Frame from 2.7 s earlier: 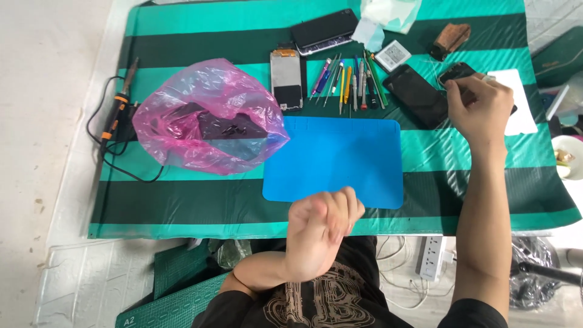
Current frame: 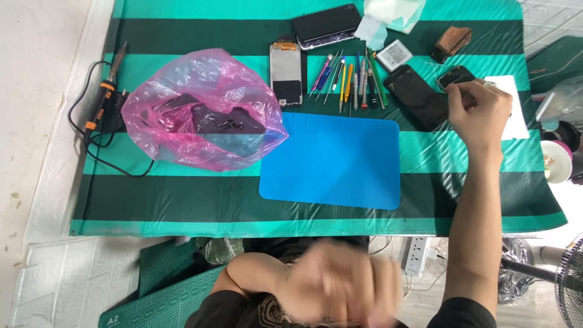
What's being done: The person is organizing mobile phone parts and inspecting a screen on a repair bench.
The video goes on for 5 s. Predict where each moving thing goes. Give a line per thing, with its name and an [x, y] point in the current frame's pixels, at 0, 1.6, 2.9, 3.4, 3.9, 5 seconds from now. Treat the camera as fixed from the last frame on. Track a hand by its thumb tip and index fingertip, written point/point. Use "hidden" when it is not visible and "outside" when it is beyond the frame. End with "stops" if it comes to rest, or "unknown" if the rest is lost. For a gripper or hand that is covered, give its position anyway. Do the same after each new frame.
left hand: [335, 294]/[358, 317] outside unknown

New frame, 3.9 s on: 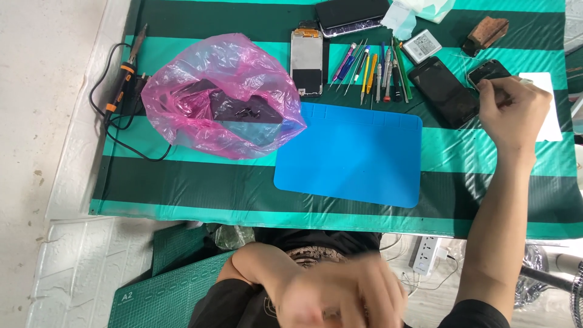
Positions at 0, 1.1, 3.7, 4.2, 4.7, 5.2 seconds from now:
right hand: [482, 80]/[483, 90] [478, 82]/[474, 91] [432, 87]/[429, 88] [434, 89]/[431, 87] [441, 83]/[439, 84] [436, 100]/[456, 76]

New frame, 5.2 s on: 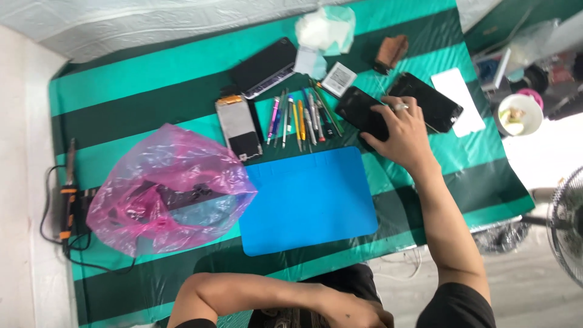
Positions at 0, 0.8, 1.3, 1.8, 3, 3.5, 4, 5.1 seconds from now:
black smartphone: [365, 115] [339, 139] [294, 154] [300, 140] [281, 157] [283, 155] [279, 150] [272, 146]
left hand: outside [288, 153]/[285, 193] [307, 184]/[304, 161] [297, 180]/[271, 132] [296, 178]/[290, 158] [291, 171]/[268, 132] [299, 177]/[274, 133] [262, 156]/[274, 133]
right hand: [365, 133]/[374, 109] [330, 174]/[339, 110] [289, 180]/[303, 133] [319, 155]/[314, 143] [296, 174]/[285, 150] [288, 185]/[281, 153] [292, 190]/[297, 152] [306, 182]/[303, 152]

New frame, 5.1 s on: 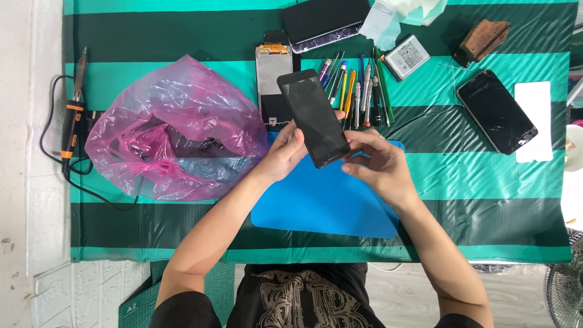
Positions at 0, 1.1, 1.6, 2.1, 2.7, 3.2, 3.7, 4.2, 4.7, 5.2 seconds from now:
black smartphone: [313, 118] [323, 108] [311, 118] [307, 123] [302, 118] [277, 96] [267, 94] [269, 99] [280, 101] [294, 106]
thin yellow screwdriver: [343, 91] [343, 91] [343, 91] [343, 91] [343, 91] [343, 91] [343, 91] [338, 90] [376, 106] [382, 125]
left hand: [304, 130]/[324, 105] [304, 131]/[313, 114] [320, 149]/[317, 103] [329, 163]/[318, 100] [324, 162]/[301, 102] [304, 131]/[257, 77] [300, 127]/[243, 78] [297, 130]/[244, 77] [306, 138]/[258, 76] [309, 148]/[285, 79]
right hand: [341, 169]/[348, 134] [353, 153]/[362, 129] [332, 167]/[336, 152] [329, 168]/[329, 158] [338, 159]/[339, 149] [408, 107]/[421, 91] [351, 108]/[348, 100] [334, 101]/[363, 87] [384, 102]/[381, 103] [387, 118]/[386, 120]

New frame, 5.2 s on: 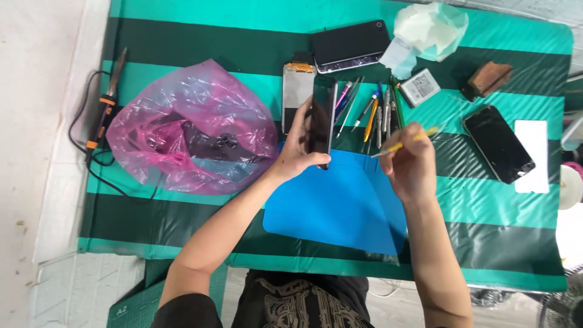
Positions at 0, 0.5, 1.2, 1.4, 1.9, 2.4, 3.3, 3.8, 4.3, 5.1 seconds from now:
black smartphone: [322, 119] [342, 141] [289, 122] [294, 125] [297, 125] [298, 126] [294, 125] [296, 124] [298, 120] [304, 122]
thin yellow screwdriver: [407, 142] [413, 173] [364, 191] [355, 189] [354, 189] [351, 192] [347, 191] [347, 192] [349, 185] [360, 186]
left hand: [331, 159]/[315, 95] [342, 179]/[340, 115] [310, 129]/[294, 118] [314, 131]/[299, 120] [317, 133]/[301, 121] [317, 133]/[302, 122] [311, 131]/[303, 124] [310, 127]/[306, 125] [301, 119]/[314, 116] [305, 120]/[321, 119]
right hand: [406, 138]/[405, 140] [382, 156]/[401, 163] [335, 174]/[350, 184] [328, 172]/[342, 182] [329, 167]/[341, 182] [329, 167]/[340, 183] [329, 167]/[338, 183] [331, 164]/[339, 182] [331, 159]/[335, 173] [342, 155]/[344, 170]

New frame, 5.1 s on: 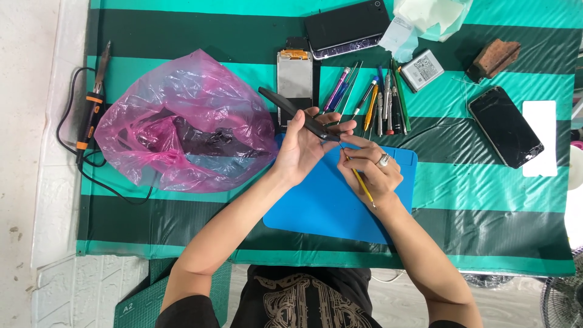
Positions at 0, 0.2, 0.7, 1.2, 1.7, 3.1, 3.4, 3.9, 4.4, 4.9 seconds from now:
left hand: [301, 112]/[317, 110] [301, 113]/[316, 110] [302, 114]/[318, 112] [303, 115]/[319, 113] [304, 118]/[317, 115] [323, 130]/[322, 119] [322, 131]/[322, 118] [316, 127]/[316, 114] [311, 124]/[315, 117] [310, 124]/[314, 120]

